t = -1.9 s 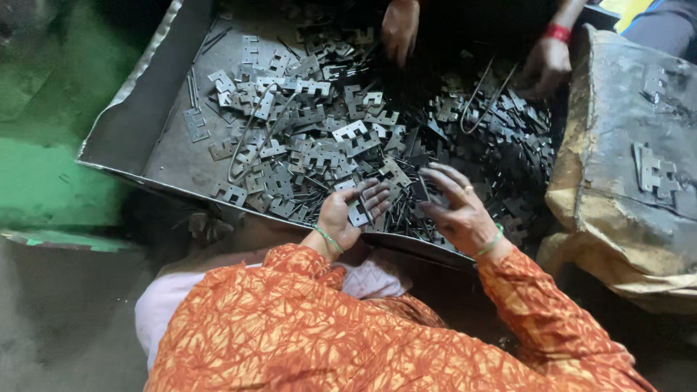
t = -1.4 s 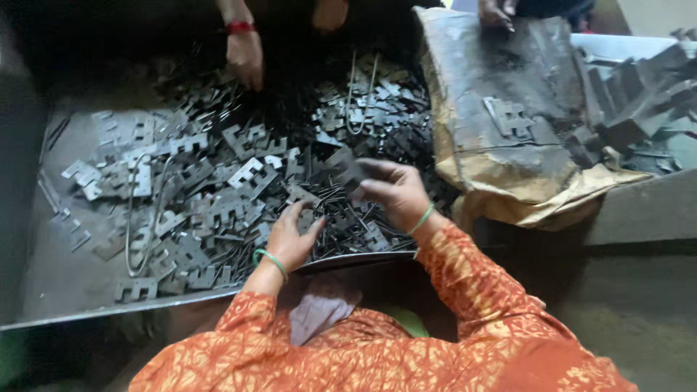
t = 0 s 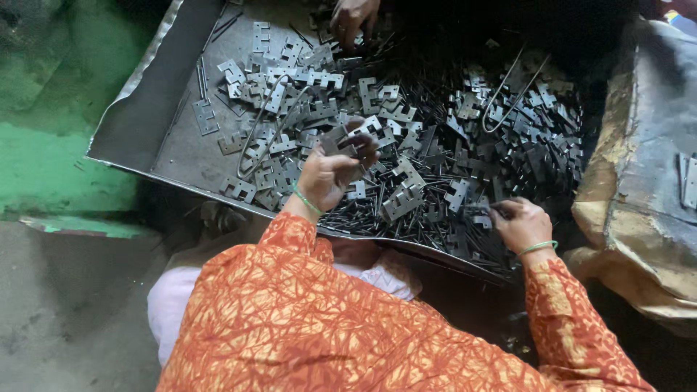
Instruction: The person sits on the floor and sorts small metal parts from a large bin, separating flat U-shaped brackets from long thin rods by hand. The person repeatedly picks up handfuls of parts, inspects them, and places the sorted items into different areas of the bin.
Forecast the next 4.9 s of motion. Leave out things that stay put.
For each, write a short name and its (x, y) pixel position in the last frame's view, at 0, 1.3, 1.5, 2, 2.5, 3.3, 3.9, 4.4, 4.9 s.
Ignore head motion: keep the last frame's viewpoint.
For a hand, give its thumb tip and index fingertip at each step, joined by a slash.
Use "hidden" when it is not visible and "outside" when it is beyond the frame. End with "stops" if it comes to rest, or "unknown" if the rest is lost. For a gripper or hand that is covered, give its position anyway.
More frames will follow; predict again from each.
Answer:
notched metal hinge plate: (337, 142) (414, 188) (542, 169) outside hidden hidden hidden hidden hidden
notched metal hinge plate: (490, 210) (425, 201) (545, 176) outside hidden hidden hidden hidden hidden
notched metal hinge plate: hidden hidden hidden hidden (361, 166) (362, 174) (465, 181) outside hidden
notched metal hinge plate: hidden hidden hidden hidden (484, 205) (466, 196) (469, 187) outside hidden
left hand: (355, 162)/(358, 134) (421, 188)/(423, 185) (415, 222)/(416, 194) (392, 188)/(398, 179) (358, 145)/(368, 136) (381, 155)/(382, 151) (413, 201)/(405, 175) (375, 211)/(383, 192) (389, 203)/(394, 188)
right hand: (488, 209)/(495, 202) (431, 212)/(432, 179) (547, 192)/(554, 168) (516, 207)/(507, 185) (477, 214)/(478, 197) (470, 204)/(466, 189) (485, 198)/(488, 174) outside (426, 189)/(401, 167)

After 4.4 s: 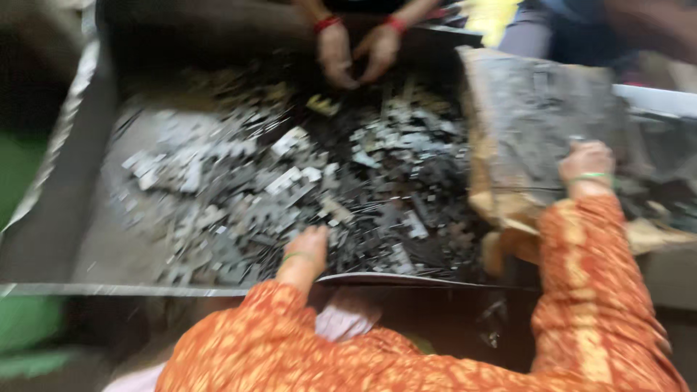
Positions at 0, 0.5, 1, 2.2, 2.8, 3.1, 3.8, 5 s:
notched metal hinge plate: hidden hidden (296, 206) (353, 241) (583, 139) (554, 162) (554, 162) hidden
notched metal hinge plate: hidden (332, 209) (394, 228) (360, 248) (583, 139) (561, 161) (561, 161) hidden
notched metal hinge plate: hidden hidden hidden hidden hidden hidden (292, 196) (378, 206)
left hand: (319, 254)/(322, 235) (329, 244)/(329, 228) (324, 207)/(312, 201) (344, 217)/(357, 219) (296, 266)/(296, 235) (328, 240)/(326, 235) (306, 203)/(302, 193) (339, 204)/(326, 201)
right hand: (564, 140)/(564, 145) (358, 221)/(330, 207) (401, 234)/(400, 225) (366, 247)/(360, 223) (577, 149)/(587, 128) (471, 190)/(460, 177) (413, 216)/(413, 209) (392, 211)/(385, 187)

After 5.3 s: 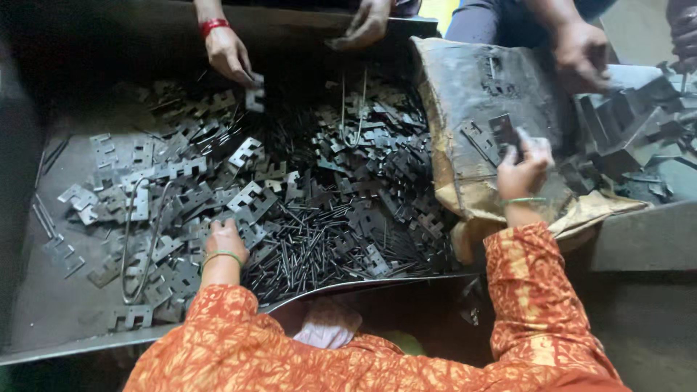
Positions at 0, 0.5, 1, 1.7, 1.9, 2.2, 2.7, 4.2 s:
notched metal hinge plate: (504, 133) (508, 152) hidden hidden hidden hidden hidden hidden
notched metal hinge plate: hidden (292, 216) (273, 215) (257, 221) (251, 229) (321, 225) (522, 130) hidden
notched metal hinge plate: hidden hidden (362, 228) (388, 194) (351, 198) (334, 228) (522, 130) hidden
left hand: (244, 241)/(233, 218) (270, 214)/(266, 212) (290, 217)/(284, 206) (275, 214)/(274, 213) (262, 211)/(270, 210) (323, 215)/(330, 220) (248, 241)/(247, 234) (261, 209)/(267, 210)
right hand: (504, 145)/(510, 125) (384, 236)/(362, 220) (358, 238)/(350, 230) (394, 186)/(389, 176) (353, 207)/(349, 186) (346, 240)/(329, 222) (517, 152)/(529, 121) (395, 178)/(393, 166)

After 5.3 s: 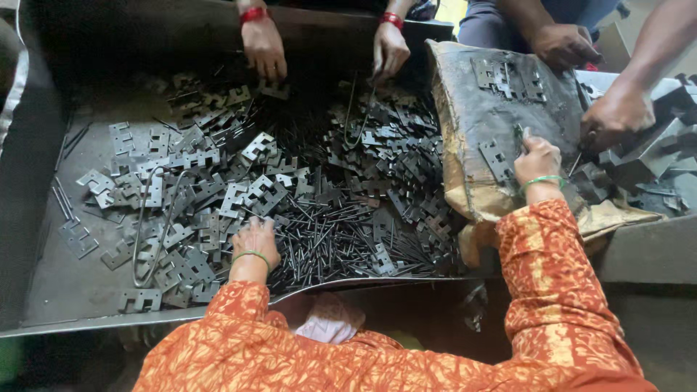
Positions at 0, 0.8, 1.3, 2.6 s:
notched metal hinge plate: hidden (230, 202) hidden (553, 131)
left hand: (267, 244)/(268, 224) (261, 209)/(243, 190) (320, 224)/(317, 220) (268, 260)/(257, 242)
right hand: (526, 143)/(527, 132) (370, 193)/(362, 183) (388, 210)/(379, 195) (538, 141)/(552, 118)

